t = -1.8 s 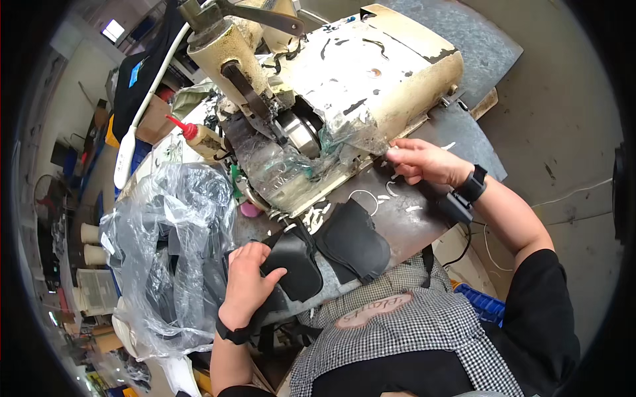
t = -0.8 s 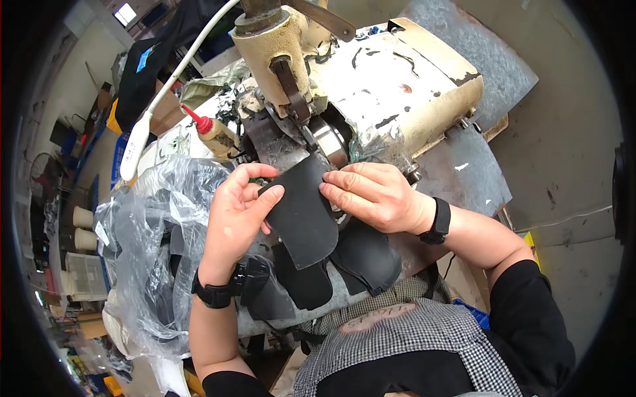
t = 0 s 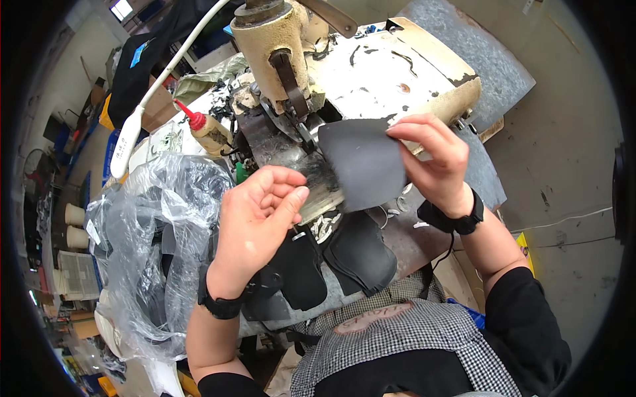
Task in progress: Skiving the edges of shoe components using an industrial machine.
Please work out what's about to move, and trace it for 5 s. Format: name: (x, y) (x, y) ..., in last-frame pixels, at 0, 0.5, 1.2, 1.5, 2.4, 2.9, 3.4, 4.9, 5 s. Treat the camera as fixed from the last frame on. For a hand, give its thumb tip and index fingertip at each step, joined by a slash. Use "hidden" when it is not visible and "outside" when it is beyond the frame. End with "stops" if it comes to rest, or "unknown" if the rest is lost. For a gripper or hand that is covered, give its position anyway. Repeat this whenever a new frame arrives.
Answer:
black leather shoe piece: (364, 162) (372, 143) (343, 202) (352, 226) (326, 223) (354, 252) stops
black leather shoe piece: (299, 270) (299, 270) (299, 270) (299, 270) (299, 270) (299, 270) (298, 274) (365, 134) (362, 124)
left hand: (303, 192)/(300, 182) (330, 178)/(339, 176) (310, 224)/(316, 238) (320, 243)/(322, 255) (304, 248)/(307, 257) (291, 277)/(280, 248) (286, 267)/(279, 251) (308, 190)/(310, 181) (309, 187)/(315, 178)
right hand: (397, 141)/(397, 130) (391, 173)/(395, 172) (417, 24)/(406, 18) outside (358, 214)/(356, 199) (390, 253)/(372, 244) (374, 239)/(363, 232) (389, 155)/(389, 146) (385, 162)/(386, 155)

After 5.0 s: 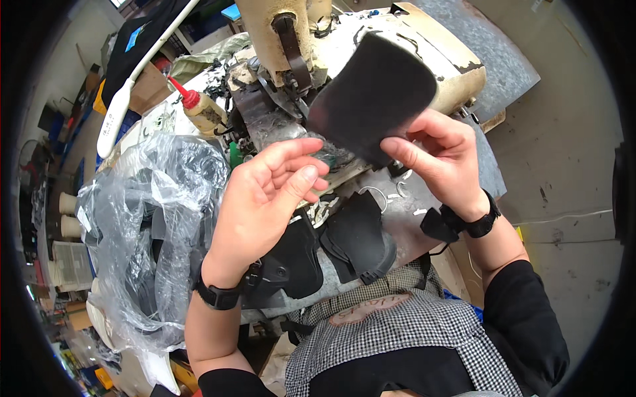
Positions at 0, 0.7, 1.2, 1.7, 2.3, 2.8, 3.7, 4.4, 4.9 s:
black leather shoe piece: (372, 97) (359, 142) (364, 169) (377, 192) (336, 220) (309, 212) (316, 159) (323, 136) (358, 117)
left hand: (309, 166)/(315, 157) (305, 162)/(318, 168) (309, 196)/(325, 184) (319, 208)/(328, 196) (334, 221)/(330, 202) (313, 205)/(313, 196) (287, 171)/(283, 175) (293, 130)/(288, 134) (322, 149)/(322, 187)
right hand: (390, 143)/(392, 135) (371, 177)/(370, 172) (369, 202)/(364, 184) (368, 219)/(362, 204) (360, 254)/(362, 225) (352, 191)/(329, 172) (365, 170)/(359, 153) (368, 148)/(362, 132) (406, 120)/(402, 103)

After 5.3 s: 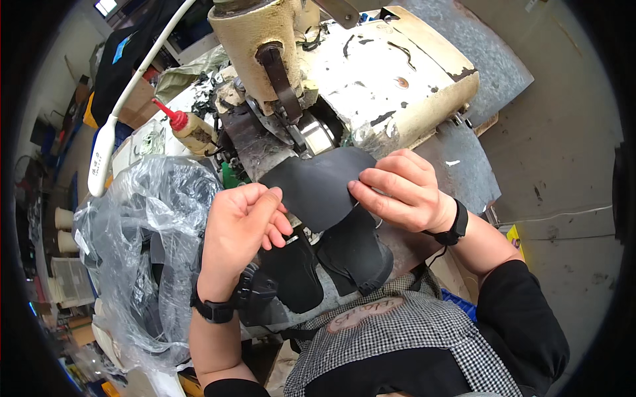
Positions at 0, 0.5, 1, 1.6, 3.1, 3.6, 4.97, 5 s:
black leather shoe piece: (318, 186) (365, 158) (369, 154) (365, 162) (397, 81) stops
left hand: (279, 190)/(284, 212) (312, 192)/(317, 194) (341, 165)/(351, 172) (359, 184)/(362, 192) (345, 272)/(333, 238) (342, 263)/(329, 230) (281, 279)/(268, 255) (280, 278)/(268, 256)
right hand: (366, 192)/(360, 185) (415, 162)/(417, 151) (413, 164)/(409, 157) (410, 164)/(406, 164) outside outside (368, 237)/(370, 225) (367, 239)/(369, 227)

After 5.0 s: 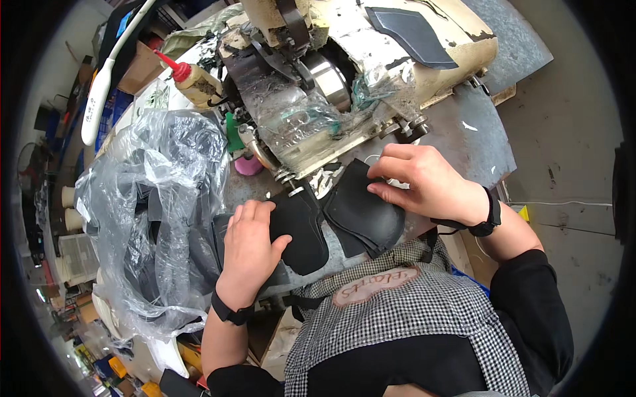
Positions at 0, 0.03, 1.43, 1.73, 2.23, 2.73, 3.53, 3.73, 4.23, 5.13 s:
black leather shoe piece: (299, 233) (298, 234) (362, 103) (392, 65) (375, 84) (366, 106) (363, 203) (366, 198) (360, 213) hidden
stack of black leather shoe pieces: (362, 214) (362, 214) (362, 214) (362, 214) (362, 214) (362, 214) (362, 214) (367, 208) (357, 218) (367, 196)
left hand: (283, 236)/(271, 209) (283, 235)/(271, 211) (289, 124)/(283, 124) (324, 126)/(330, 113) (336, 119)/(337, 137) (323, 136)/(324, 157) (284, 237)/(268, 206) (341, 257)/(342, 216) (332, 241)/(337, 207) (369, 228)/(347, 163)
right hand: (379, 191)/(382, 178) (378, 193)/(381, 179) (406, 92)/(404, 79) (417, 105)/(427, 102) (402, 117)/(405, 115) (383, 142)/(378, 126) (386, 223)/(397, 188) (386, 229)/(398, 191) (384, 233)/(382, 214) (390, 218)/(386, 194)

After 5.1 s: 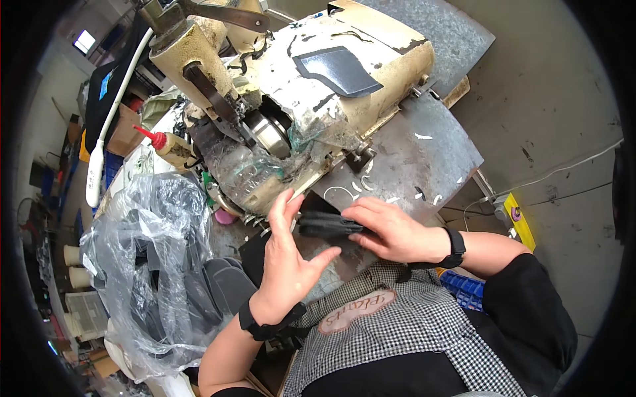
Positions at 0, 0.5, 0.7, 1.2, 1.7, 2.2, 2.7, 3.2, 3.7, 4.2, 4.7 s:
stack of black leather shoe pieces: (331, 225) (343, 226) (342, 228) (343, 224) (326, 197) (324, 197) (328, 207) (258, 174) (234, 159) stops
left hand: (336, 254)/(302, 201) (343, 238)/(310, 189) (340, 237)/(324, 194) (327, 231)/(316, 208) (334, 250)/(301, 206) (338, 252)/(303, 208) (322, 256)/(325, 229) (262, 193)/(273, 201) (246, 177)/(250, 201) (281, 207)/(287, 199) (251, 175)/(259, 203)
right hand: (356, 241)/(346, 220) (356, 237)/(344, 200) (354, 235)/(351, 214) (376, 233)/(359, 190) (384, 228)/(361, 218) (365, 218)/(350, 230) (336, 245)/(342, 248) (310, 208)/(313, 224) (284, 171)/(285, 195) (303, 176)/(296, 197) (278, 151)/(276, 187)

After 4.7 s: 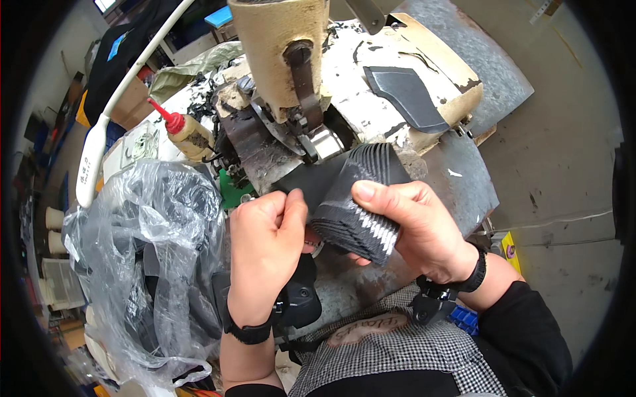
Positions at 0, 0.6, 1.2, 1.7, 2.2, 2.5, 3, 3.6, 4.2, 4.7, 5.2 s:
stack of black leather shoe pieces: (351, 198) (380, 212) (358, 210) (358, 197) (381, 204) (353, 197) (387, 163) (384, 242) (383, 240) (401, 227) (397, 216)
left hand: (299, 192)/(302, 225) (333, 205)/(317, 190) (308, 201)/(303, 239) (316, 184)/(304, 216) (343, 214)/(372, 230) (309, 192)/(340, 214) (338, 197)/(338, 200) (371, 259)/(362, 239) (349, 265)/(343, 233) (170, 191)/(165, 179) (170, 213)/(165, 209)
right hand: (362, 183)/(346, 220) (402, 208)/(384, 226) (364, 202)/(355, 240) (361, 185)/(350, 225) (390, 213)/(382, 234) (356, 189)/(350, 223) (397, 158)/(386, 188) (392, 267)/(382, 271) (421, 221)/(403, 194) (446, 205)/(430, 176) (443, 184)/(427, 159)

